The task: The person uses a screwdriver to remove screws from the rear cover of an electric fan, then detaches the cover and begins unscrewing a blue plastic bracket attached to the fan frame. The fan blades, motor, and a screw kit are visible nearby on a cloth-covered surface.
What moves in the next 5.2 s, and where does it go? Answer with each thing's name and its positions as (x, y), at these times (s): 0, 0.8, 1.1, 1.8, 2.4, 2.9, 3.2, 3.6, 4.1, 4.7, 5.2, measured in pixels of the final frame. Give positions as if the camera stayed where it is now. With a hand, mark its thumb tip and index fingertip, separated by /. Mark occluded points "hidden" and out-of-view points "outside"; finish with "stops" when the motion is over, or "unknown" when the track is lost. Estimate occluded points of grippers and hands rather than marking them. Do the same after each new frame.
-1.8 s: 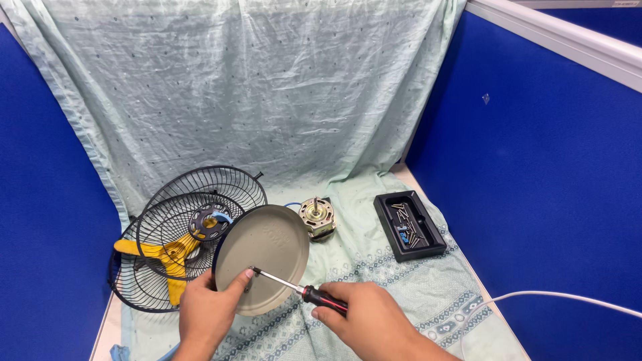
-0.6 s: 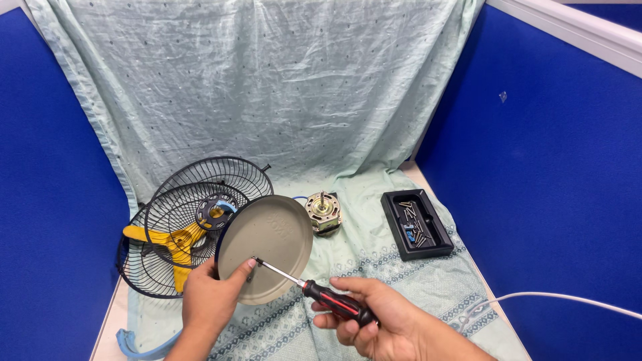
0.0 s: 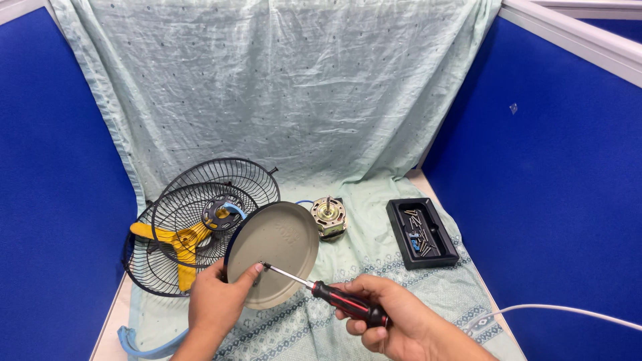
round grey fan cover with blue bracket: (273, 255) (275, 256) (273, 250) (284, 226) (292, 236) stops
red and black screwdriver: (325, 292) (326, 296) (322, 291) (328, 272) (332, 275) (329, 278) (331, 276) (330, 273) (331, 276) stops
small metal screw: (265, 265) (267, 266) (265, 260) (274, 238) (280, 245) stops
left hand: (259, 267)/(248, 266) (261, 269)/(251, 265) (259, 261)/(249, 257) (267, 239)/(261, 231) (275, 245)/(265, 243) stops
right hand: (347, 284)/(330, 296) (345, 286)/(335, 306) (334, 291)/(334, 311) (334, 278)/(341, 289) (340, 285)/(339, 282) (346, 277)/(337, 296) (349, 260)/(337, 298) (346, 279)/(347, 289) (346, 277)/(346, 299) (351, 282)/(337, 295) (350, 276)/(329, 302)

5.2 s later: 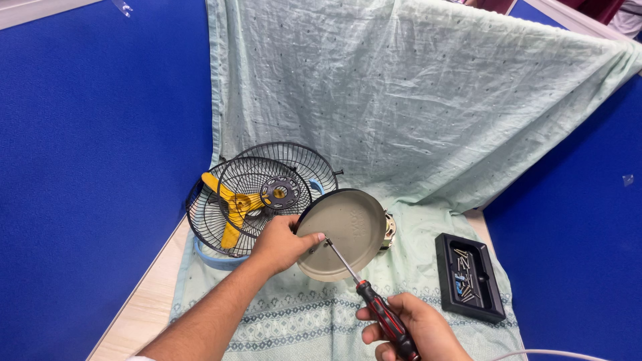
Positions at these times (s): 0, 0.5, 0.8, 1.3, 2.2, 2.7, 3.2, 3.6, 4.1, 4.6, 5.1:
right hand: (387, 296)/(359, 314) (387, 291)/(366, 314) (376, 298)/(370, 324) (382, 302)/(359, 313) (371, 306)/(367, 304) (374, 300)/(366, 327) (384, 296)/(358, 315) (375, 301)/(368, 299) (382, 302)/(373, 318) (385, 291)/(360, 316) (373, 304)/(371, 301)

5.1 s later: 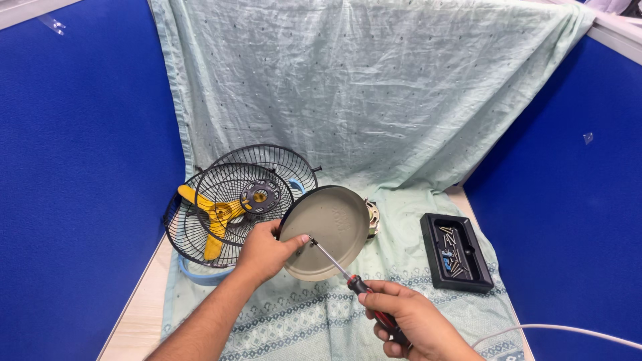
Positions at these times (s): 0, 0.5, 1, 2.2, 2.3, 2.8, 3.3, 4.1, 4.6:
round grey fan cover with blue bracket: (324, 233) (325, 233) (326, 235) (330, 233) (330, 233) (333, 232) (337, 233) (338, 232) (339, 243)
red and black screwdriver: (358, 287) (358, 290) (359, 290) (362, 289) (364, 288) (398, 289) (356, 247) (359, 247) (377, 263)
small metal screw: (313, 240) (313, 241) (315, 242) (319, 242) (320, 241) (321, 241) (325, 247) (337, 257) (344, 263)
left hand: (306, 238)/(297, 235) (307, 238)/(297, 236) (308, 240)/(299, 235) (312, 239)/(300, 235) (313, 238)/(304, 234) (318, 238)/(307, 232) (321, 246)/(312, 240) (321, 247)/(314, 240) (322, 252)/(314, 244)
right hand: (362, 294)/(360, 291) (370, 290)/(364, 304) (377, 285)/(353, 306) (369, 290)/(365, 307) (364, 299)/(365, 304) (368, 288)/(383, 305) (330, 240)/(326, 249) (330, 243)/(326, 251) (350, 264)/(354, 267)

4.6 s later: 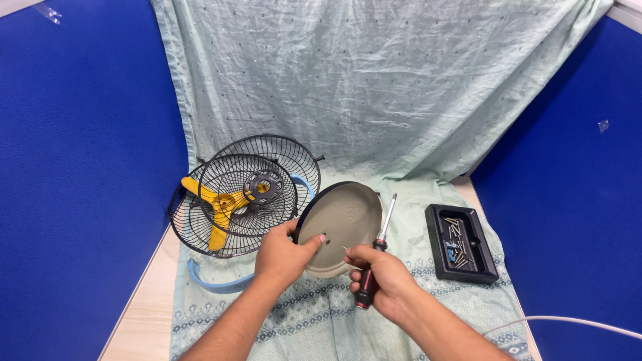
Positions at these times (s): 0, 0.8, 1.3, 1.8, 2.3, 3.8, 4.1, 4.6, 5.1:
round grey fan cover with blue bracket: (339, 229) (340, 233) (335, 232) (317, 205) (314, 204) stops
red and black screwdriver: (378, 249) (498, 257) (468, 244) (383, 216) (344, 245) (335, 261) (333, 258) stops
small metal screw: (345, 249) (461, 252) hidden hidden hidden hidden hidden hidden hidden
left hand: (323, 238)/(314, 230) (319, 250)/(311, 228) (312, 250)/(306, 234) (295, 225)/(282, 202) (285, 226)/(288, 212) (284, 219)/(286, 209) (286, 219)/(285, 212) (287, 213)/(287, 212) (290, 216)/(286, 213)
right hand: (351, 250)/(355, 253) (471, 250)/(469, 254) (449, 244)/(450, 246) (385, 238)/(376, 203) (358, 268)/(346, 244) (347, 262)/(342, 285) (337, 267)/(333, 280) (358, 256)/(346, 268) (342, 266)/(339, 270)

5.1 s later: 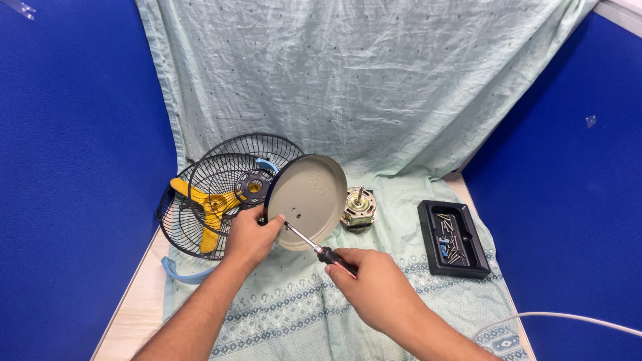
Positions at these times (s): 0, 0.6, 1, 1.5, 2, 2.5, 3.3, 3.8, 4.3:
right hand: (332, 266)/(330, 270) (333, 271)/(327, 282) (347, 259)/(340, 274) (333, 268)/(324, 268) (330, 274)/(332, 272) (336, 259)/(321, 274) (344, 270)/(341, 282) (370, 262)/(346, 288) (350, 264)/(346, 274)

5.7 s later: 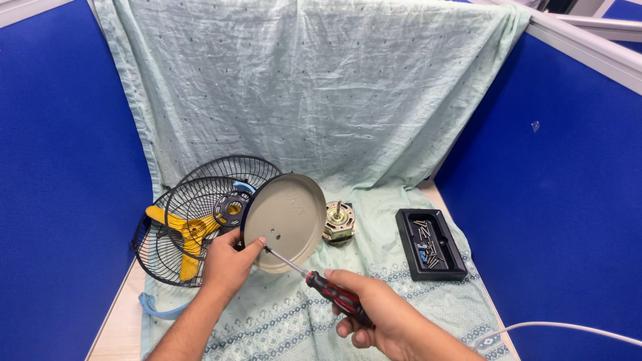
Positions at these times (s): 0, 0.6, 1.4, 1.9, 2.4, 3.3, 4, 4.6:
red and black screwdriver: (317, 282) (318, 284) (316, 287) (316, 289) (319, 295) (316, 294) (315, 297) (309, 313)
left hand: (261, 240)/(259, 238) (263, 243)/(261, 239) (263, 241)/(260, 237) (264, 242)/(261, 237) (262, 248)/(257, 237) (258, 248)/(254, 238) (260, 248)/(257, 238) (255, 244)/(248, 229)
right hand: (332, 276)/(335, 299) (335, 277)/(334, 301) (334, 286)/(318, 307) (337, 281)/(321, 311) (337, 288)/(326, 319) (332, 297)/(331, 310) (322, 310)/(321, 307) (317, 320)/(318, 332)

